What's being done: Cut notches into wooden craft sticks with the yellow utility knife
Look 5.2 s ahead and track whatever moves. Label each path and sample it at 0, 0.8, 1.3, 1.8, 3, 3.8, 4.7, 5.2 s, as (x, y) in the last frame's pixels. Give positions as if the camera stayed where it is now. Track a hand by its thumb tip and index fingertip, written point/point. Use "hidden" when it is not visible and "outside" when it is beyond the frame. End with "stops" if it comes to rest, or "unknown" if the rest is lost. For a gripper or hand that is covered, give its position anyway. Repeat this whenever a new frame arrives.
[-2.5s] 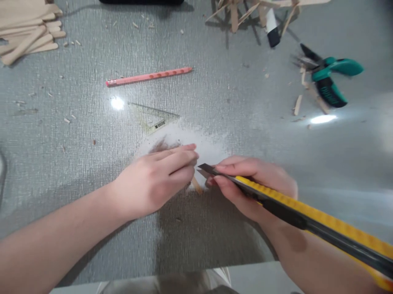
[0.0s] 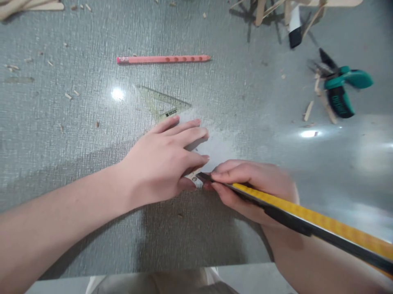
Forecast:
yellow utility knife: (295, 216) (287, 226) (316, 217) (292, 236) (273, 225) (261, 237) (304, 234) (384, 225)
notched wooden craft stick: (194, 173) (191, 174) (192, 182) (197, 170) (198, 167) (199, 168) (200, 170) (215, 217)
left hand: (191, 182)/(202, 166) (193, 183)/(199, 167) (198, 173)/(195, 174) (194, 170)/(187, 173) (185, 167)/(180, 180) (186, 169)/(180, 180) (191, 166)/(185, 172) (203, 228)/(188, 239)
right hand: (211, 179)/(213, 186) (209, 184)/(210, 191) (229, 179)/(232, 180) (218, 182)/(218, 183) (215, 181)/(213, 178) (213, 183)/(211, 190) (227, 182)/(233, 181) (257, 172)/(258, 181)

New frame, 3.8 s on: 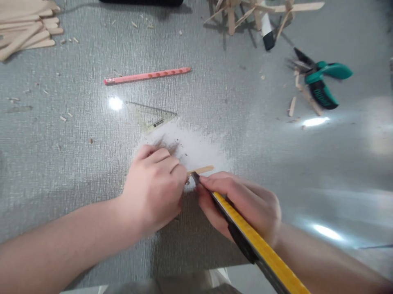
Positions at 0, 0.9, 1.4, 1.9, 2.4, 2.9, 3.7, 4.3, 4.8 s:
yellow utility knife: (249, 237) (287, 231) (347, 213) (364, 234) (335, 244) (304, 232) (243, 164) (218, 134) (221, 115)
notched wooden craft stick: (193, 172) (193, 174) (210, 220) (206, 213) (203, 195) (196, 188) (152, 140) (152, 141) (155, 145)
left hand: (179, 175)/(174, 186) (183, 172)/(178, 178) (195, 231)/(183, 244) (192, 230)/(197, 266) (201, 208)/(209, 188) (201, 202)/(197, 179) (151, 137)/(145, 124) (143, 134)/(134, 116) unknown
right hand: (204, 187)/(199, 195) (217, 185)/(219, 185) (242, 174)/(242, 182) (244, 204)/(249, 215) (241, 199)/(245, 207) (232, 191)/(233, 195) (224, 156)/(233, 135) (227, 126)/(230, 108) (210, 139)/(213, 122)

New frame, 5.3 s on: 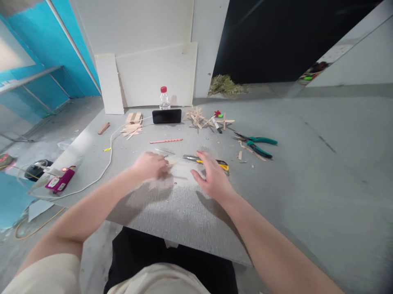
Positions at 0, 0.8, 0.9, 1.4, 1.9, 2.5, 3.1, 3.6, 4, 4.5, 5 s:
notched wooden craft stick: (170, 164) (172, 161) (172, 161) (177, 165) (176, 169) (177, 171) (175, 178) (172, 170) (174, 170) (181, 172) (171, 159)
plain wooden craft stick: hidden (185, 169) (184, 170) (183, 171) (182, 172) (186, 173) (185, 176) (197, 168) (193, 172) (197, 167) (197, 167)
right hand: (192, 170)/(192, 157) (192, 175)/(186, 173) (191, 176)/(186, 175) (189, 176)/(183, 176) (188, 177)/(182, 179) (190, 178)/(182, 180) (190, 182)/(182, 187) (202, 172)/(194, 173) (200, 174)/(197, 177) (206, 164)/(206, 160) (205, 174)/(212, 167)

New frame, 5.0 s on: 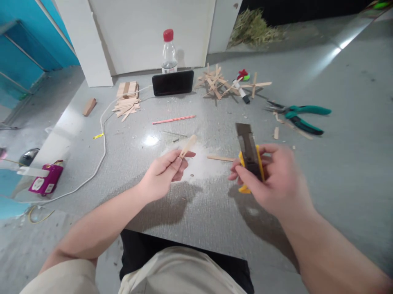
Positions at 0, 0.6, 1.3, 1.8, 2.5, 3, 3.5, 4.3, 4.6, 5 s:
yellow utility knife: (249, 157) (262, 201) (235, 193) (228, 191) (244, 184) (245, 185) (245, 183) (252, 183) (243, 183) (232, 194)
notched wooden craft stick: (186, 149) (190, 155) (188, 155) (191, 157) (208, 185) (209, 189) (202, 183) (207, 174) (189, 162) (192, 166)
left hand: (183, 157)/(193, 157) (186, 161)/(191, 167) (188, 163)/(191, 165) (190, 166)/(191, 161) (195, 193)/(198, 203) (201, 192)/(197, 201) (205, 188)/(206, 183) (200, 181)/(203, 183) (198, 169)/(189, 177) (204, 177)/(203, 182)
right hand: (236, 166)/(246, 155) (254, 195)/(238, 184) (252, 190)/(233, 184) (225, 189)/(223, 168) (227, 184)/(223, 178) (222, 184)/(223, 185) (224, 179)/(224, 187) (232, 185)/(230, 187) (236, 180)/(229, 181) (225, 189)/(218, 190)

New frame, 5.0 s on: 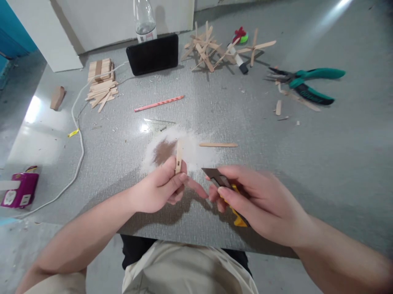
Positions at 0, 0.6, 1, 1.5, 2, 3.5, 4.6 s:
yellow utility knife: (226, 194) (219, 187) (225, 188) (220, 195) (218, 190) (218, 204) (221, 197)
notched wooden craft stick: (179, 162) (191, 162) (196, 170) (200, 171) (201, 171) (210, 186) (207, 183)
left hand: (192, 175)/(193, 179) (187, 175)/(197, 173) (191, 181)/(200, 183) (191, 182)/(201, 181) (191, 183)/(202, 180) (193, 192)/(201, 180) (194, 192)/(211, 193)
right hand: (218, 187)/(210, 189) (210, 186)/(202, 187) (215, 185)/(208, 192) (215, 191)/(201, 180) (216, 190)/(202, 178) (225, 207)/(207, 190) (221, 197)/(207, 187)

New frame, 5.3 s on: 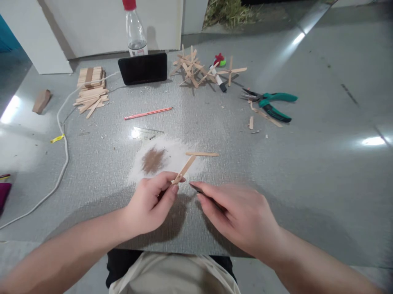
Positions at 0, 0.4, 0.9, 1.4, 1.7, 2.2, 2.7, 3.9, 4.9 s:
yellow utility knife: (212, 201) (213, 196) (219, 182) (210, 182) (227, 187) (242, 190) (212, 183) (200, 193) (196, 193)
notched wooden craft stick: (182, 171) (186, 177) (176, 179) (170, 176) (171, 177) (172, 175) (172, 175) (171, 175) (169, 174)
left hand: (176, 188)/(183, 185) (176, 186)/(183, 188) (168, 178)/(171, 182) (163, 173)/(162, 172) (162, 168)/(165, 169) (170, 203)/(175, 181) (165, 193)/(172, 178) (163, 186)/(168, 184) (163, 180)/(169, 179)
right hand: (202, 195)/(191, 189) (201, 191)/(201, 194) (206, 168)/(210, 169) (202, 167)/(199, 162) (216, 161)/(207, 155) (202, 175)/(205, 176) (191, 178)/(180, 165) (188, 189)/(174, 177) (186, 186)/(177, 182)

